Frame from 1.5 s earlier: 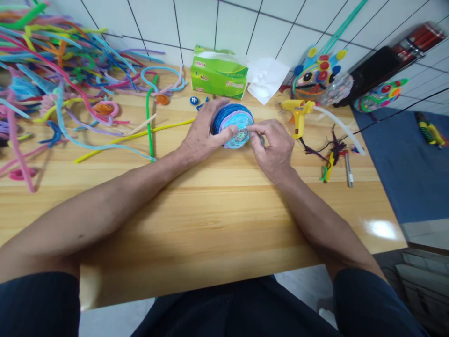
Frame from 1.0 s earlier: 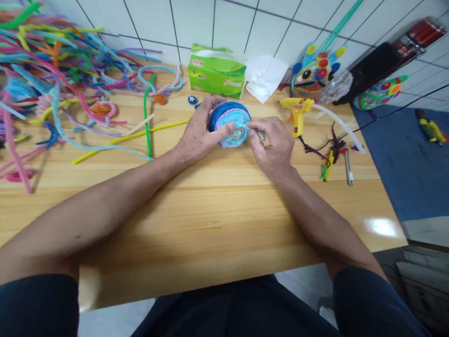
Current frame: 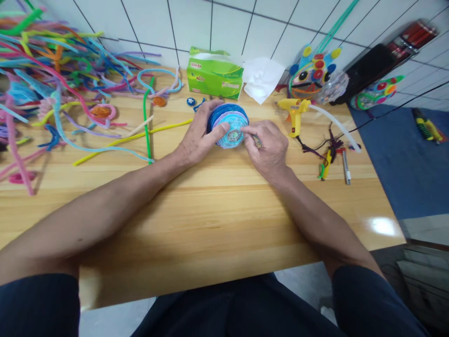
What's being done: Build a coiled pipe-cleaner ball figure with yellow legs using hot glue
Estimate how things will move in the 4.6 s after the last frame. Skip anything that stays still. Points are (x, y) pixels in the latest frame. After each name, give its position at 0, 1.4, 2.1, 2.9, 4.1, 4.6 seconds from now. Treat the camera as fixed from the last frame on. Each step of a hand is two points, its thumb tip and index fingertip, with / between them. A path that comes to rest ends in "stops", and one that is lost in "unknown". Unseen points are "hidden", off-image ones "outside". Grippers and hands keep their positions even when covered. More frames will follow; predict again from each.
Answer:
yellow hot glue gun: (295, 111) (295, 111) (295, 111) (295, 111) (305, 110) (284, 140)
right hand: (246, 131)/(238, 132) (248, 131)/(237, 130) (249, 131)/(235, 130) (247, 130)/(244, 125) (293, 117)/(295, 119) (271, 150)/(270, 150)

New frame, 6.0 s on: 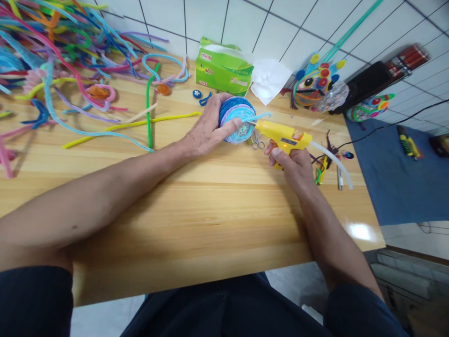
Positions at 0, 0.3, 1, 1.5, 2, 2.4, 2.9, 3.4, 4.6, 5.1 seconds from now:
yellow hot glue gun: (284, 140) (283, 139) (285, 140) (285, 140) (283, 139) (285, 140) (286, 143) (306, 116) (301, 118) (301, 118)
right hand: (269, 147)/(270, 154) (267, 147)/(268, 150) (268, 147)/(270, 153) (269, 147)/(271, 154) (267, 146)/(270, 152) (269, 146)/(269, 149) (271, 149)/(272, 153) (291, 121)/(294, 123) (260, 126)/(254, 124) (260, 131)/(249, 126)

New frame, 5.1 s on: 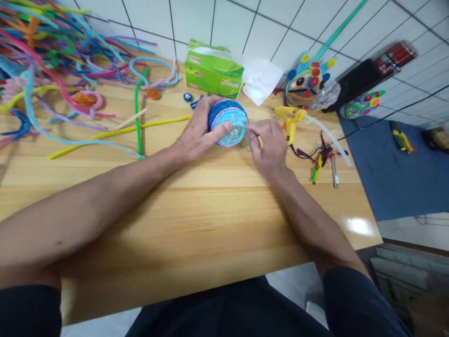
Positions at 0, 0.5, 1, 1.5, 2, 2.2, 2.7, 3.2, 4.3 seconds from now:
right hand: (252, 133)/(241, 128) (250, 136)/(239, 128) (251, 134)/(238, 127) (251, 136)/(237, 128) (249, 136)/(237, 129) (245, 136)/(237, 128) (245, 136)/(237, 129) (250, 137)/(237, 129) (240, 142)/(235, 131)

